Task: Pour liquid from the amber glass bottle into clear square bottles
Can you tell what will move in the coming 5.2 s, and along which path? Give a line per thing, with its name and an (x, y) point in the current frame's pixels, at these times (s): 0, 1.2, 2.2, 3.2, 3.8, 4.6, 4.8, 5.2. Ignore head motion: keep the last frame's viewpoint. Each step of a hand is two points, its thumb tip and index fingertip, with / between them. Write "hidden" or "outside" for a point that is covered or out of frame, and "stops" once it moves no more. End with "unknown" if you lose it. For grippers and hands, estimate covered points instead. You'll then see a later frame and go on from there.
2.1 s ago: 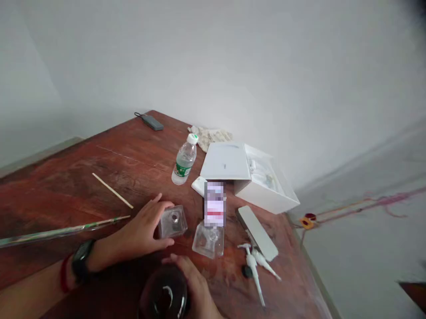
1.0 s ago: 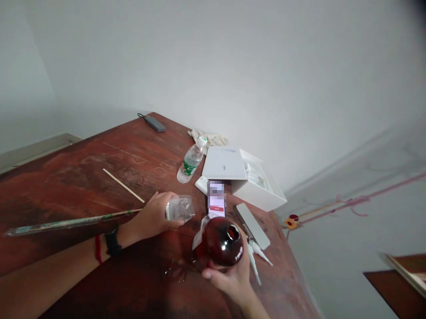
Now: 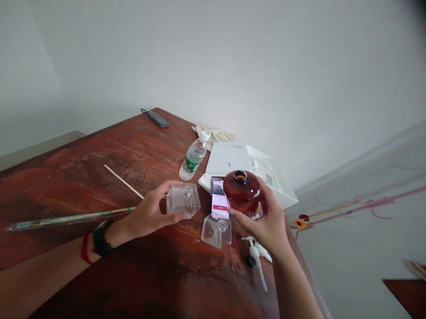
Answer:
amber glass bottle: (242, 192) (223, 204) (223, 206) stops
clear square bottle: (182, 201) (183, 215) (182, 217) stops
left hand: (188, 215)/(186, 187) (188, 230)/(191, 193) (187, 233)/(190, 194) (188, 234)/(192, 199) stops
right hand: (229, 207)/(249, 175) (224, 215)/(224, 187) (231, 214)/(222, 191) stops

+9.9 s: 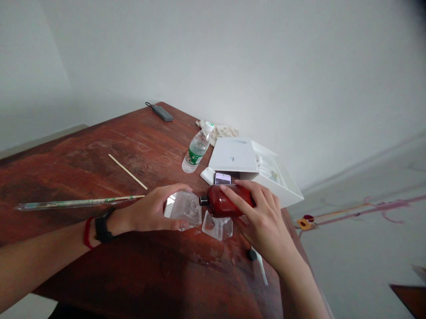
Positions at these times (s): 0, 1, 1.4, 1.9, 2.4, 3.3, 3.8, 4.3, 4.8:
amber glass bottle: (226, 200) (226, 200) (224, 200) (229, 197) (300, 183) (268, 209) (262, 209) (256, 211) (257, 211)
clear square bottle: (183, 209) (183, 209) (183, 208) (185, 203) (179, 192) (175, 186) (177, 189) stops
left hand: (189, 227)/(194, 193) (189, 225)/(193, 194) (188, 223)/(191, 192) (185, 220)/(187, 189) (180, 203)/(177, 183) (176, 195)/(174, 176) (180, 198)/(180, 165) (185, 214)/(189, 211) (184, 228)/(180, 231)
right hand: (237, 207)/(222, 188) (236, 208)/(222, 186) (232, 211)/(223, 184) (225, 211)/(233, 176) (278, 195)/(294, 172) (253, 211)/(276, 199) (248, 211)/(267, 199) (244, 211)/(262, 201) (246, 212)/(262, 203)

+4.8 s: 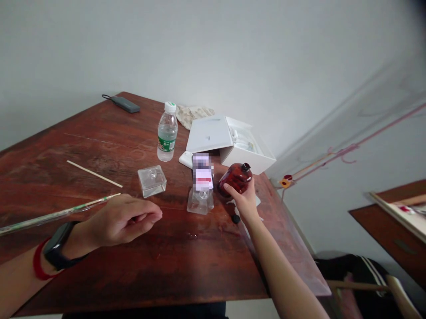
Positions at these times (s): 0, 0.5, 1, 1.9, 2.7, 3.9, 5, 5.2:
left hand: (156, 212)/(157, 217) (161, 212)/(159, 219) (166, 213)/(162, 221) (166, 216)/(165, 223) (165, 217)/(165, 224) (166, 220)/(165, 225) (167, 206)/(170, 212) (166, 200)/(173, 204)

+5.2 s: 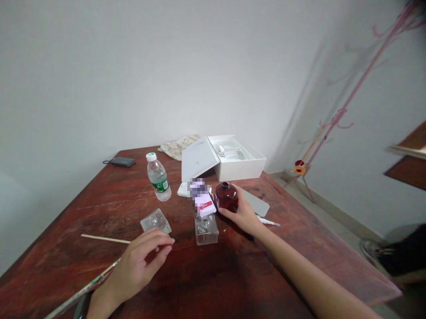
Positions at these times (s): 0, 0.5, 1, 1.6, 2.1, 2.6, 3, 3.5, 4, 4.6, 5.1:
amber glass bottle: (226, 198) (225, 197) (231, 194) (221, 205) (208, 222) (207, 229) (209, 226) (208, 226) (209, 224) (206, 222) (203, 224)
clear square bottle: (206, 230) (206, 230) (203, 232) (172, 248) (171, 249) (176, 252) stops
left hand: (168, 245)/(175, 245) (187, 242)/(192, 219) (207, 246)/(200, 211) (176, 265)/(165, 225) (181, 261)/(169, 225) (185, 261)/(179, 234) (185, 266)/(181, 238) (188, 266)/(181, 241) stops
right hand: (219, 209)/(226, 187) (219, 208)/(225, 185) (222, 203)/(231, 182) (215, 220)/(223, 194) (213, 232)/(205, 208) (217, 231)/(201, 216) (218, 229)/(200, 216) (216, 228)/(198, 217) (219, 228)/(197, 218) (216, 228)/(193, 220) (214, 228)/(190, 220)

